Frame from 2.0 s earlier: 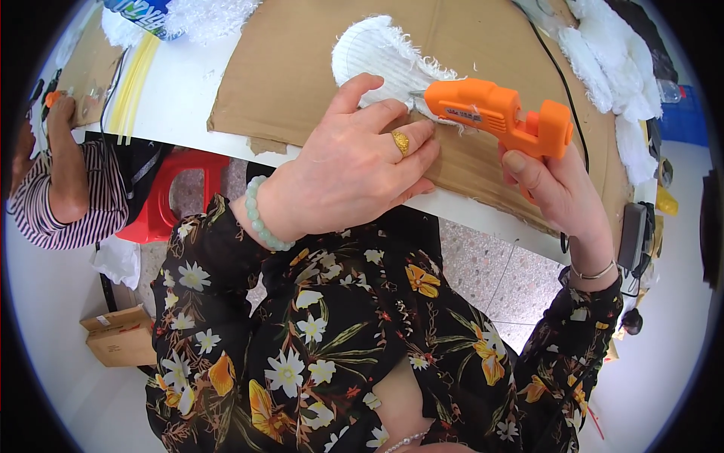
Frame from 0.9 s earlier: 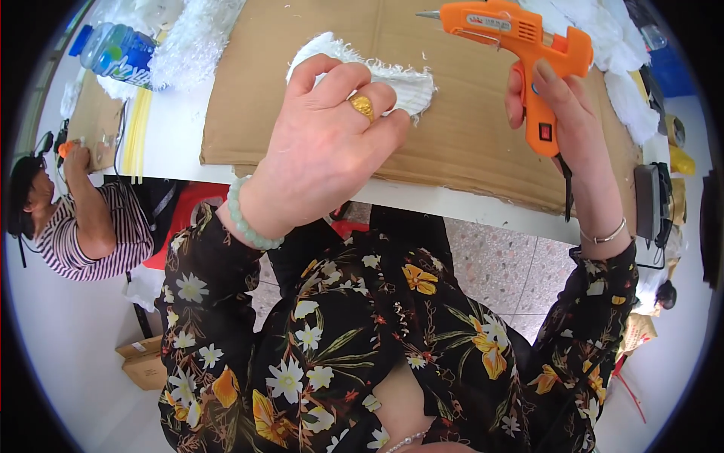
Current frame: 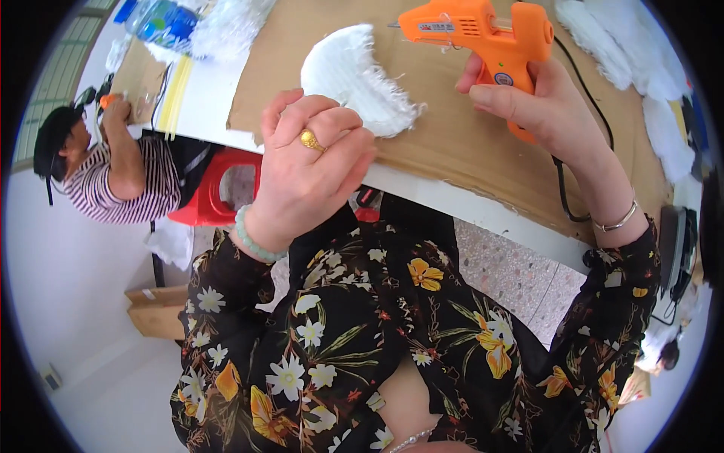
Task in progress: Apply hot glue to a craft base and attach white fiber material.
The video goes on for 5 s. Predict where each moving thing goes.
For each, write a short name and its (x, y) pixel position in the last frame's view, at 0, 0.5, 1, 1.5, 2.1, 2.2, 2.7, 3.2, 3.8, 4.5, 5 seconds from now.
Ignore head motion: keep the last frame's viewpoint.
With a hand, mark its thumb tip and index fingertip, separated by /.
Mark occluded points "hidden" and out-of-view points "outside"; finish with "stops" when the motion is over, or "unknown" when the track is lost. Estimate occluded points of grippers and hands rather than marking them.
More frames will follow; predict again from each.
orange hot glue gun: (493, 40) (510, 48) (502, 55) (507, 54) (507, 54) (508, 52) (514, 36) (522, 40) (519, 47) stops
white fabric wing piece: (356, 85) (352, 84) (351, 62) (350, 62) (343, 59) (348, 59) (335, 66) (345, 63) (359, 57) (355, 56) (370, 51)
left hand: (362, 151)/(367, 139) (364, 142)/(374, 133) (359, 92)/(367, 70) (364, 88)/(374, 61) (384, 85)/(380, 63) (382, 85)/(379, 61) (326, 51)/(325, 30) (333, 116)/(342, 108) (358, 85)/(357, 82) (327, 100)/(338, 83) (359, 74)/(358, 72)
right hand: (479, 95)/(472, 71) (488, 91)/(478, 71) (483, 105)/(472, 82) (487, 99)/(474, 80) (490, 99)/(477, 80) (494, 95)/(481, 79) (504, 70)/(487, 65) (514, 73)/(495, 65) (509, 79)/(490, 71) (513, 79)/(495, 70) (512, 82)/(494, 75)

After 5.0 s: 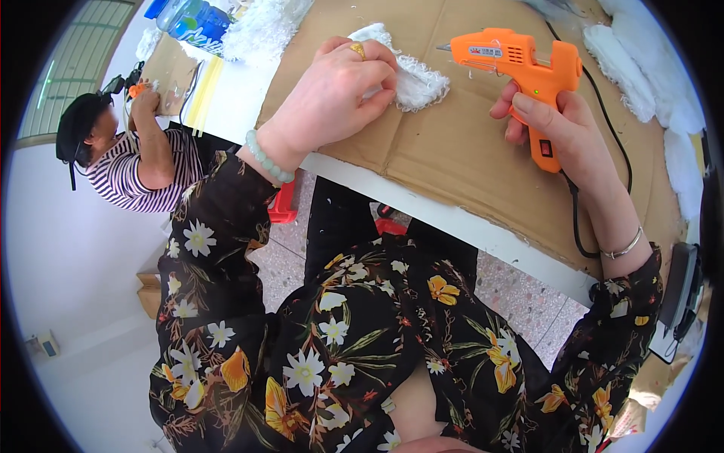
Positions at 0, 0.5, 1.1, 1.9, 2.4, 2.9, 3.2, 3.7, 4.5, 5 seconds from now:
orange hot glue gun: (527, 68) (532, 64) (540, 58) (545, 51) (553, 55) (546, 54) (544, 55) (536, 54) (530, 49) (532, 46)
white fabric wing piece: (396, 70) (407, 67) (399, 68) (379, 44) (390, 42) (382, 60) (382, 57) (377, 54) (370, 48) (368, 47)
left hand: (385, 90)/(384, 88) (398, 71)/(408, 47) (411, 75)/(407, 36) (311, 38)/(330, 20) (385, 82)/(385, 70) (385, 108)/(367, 92) (391, 86)/(383, 85) (373, 66)/(365, 66) (376, 54)/(363, 51) (381, 94)/(386, 67)
right hand: (519, 96)/(503, 93) (522, 89)/(507, 87) (535, 78)/(517, 83) (544, 65)/(524, 70) (557, 76)/(534, 78) (551, 73)/(528, 75) (546, 72)/(524, 75) (532, 70)/(513, 76) (525, 62)/(506, 67) (528, 61)/(510, 68)

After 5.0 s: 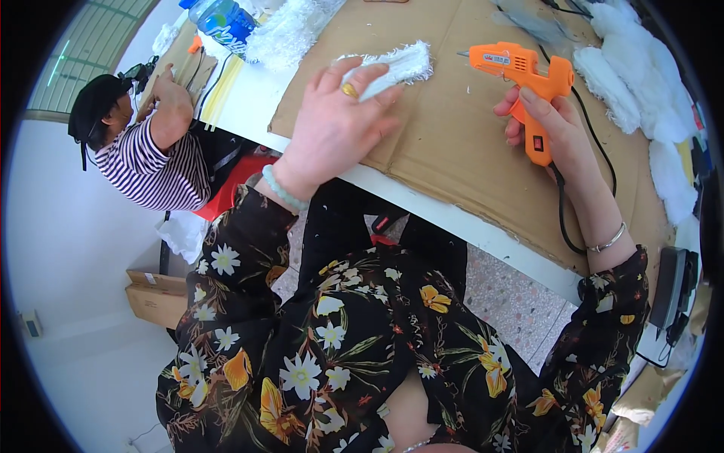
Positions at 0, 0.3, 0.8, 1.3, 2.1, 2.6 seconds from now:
orange hot glue gun: (527, 77) (527, 74) (528, 74) (473, 66) (438, 59) (434, 60)
white fabric wing piece: (382, 71) (379, 71) (373, 77) (397, 83) (418, 86) (418, 85)
left hand: (390, 115)/(397, 90) (390, 113)/(384, 85) (327, 113)/(317, 94) (337, 67)/(346, 50) (364, 59)/(368, 50) (363, 59)/(367, 45)
right hand: (523, 91)/(507, 96) (525, 89)/(508, 94) (532, 92)/(513, 94) (480, 98)/(462, 93) (435, 77)/(434, 89) (429, 79)/(439, 99)

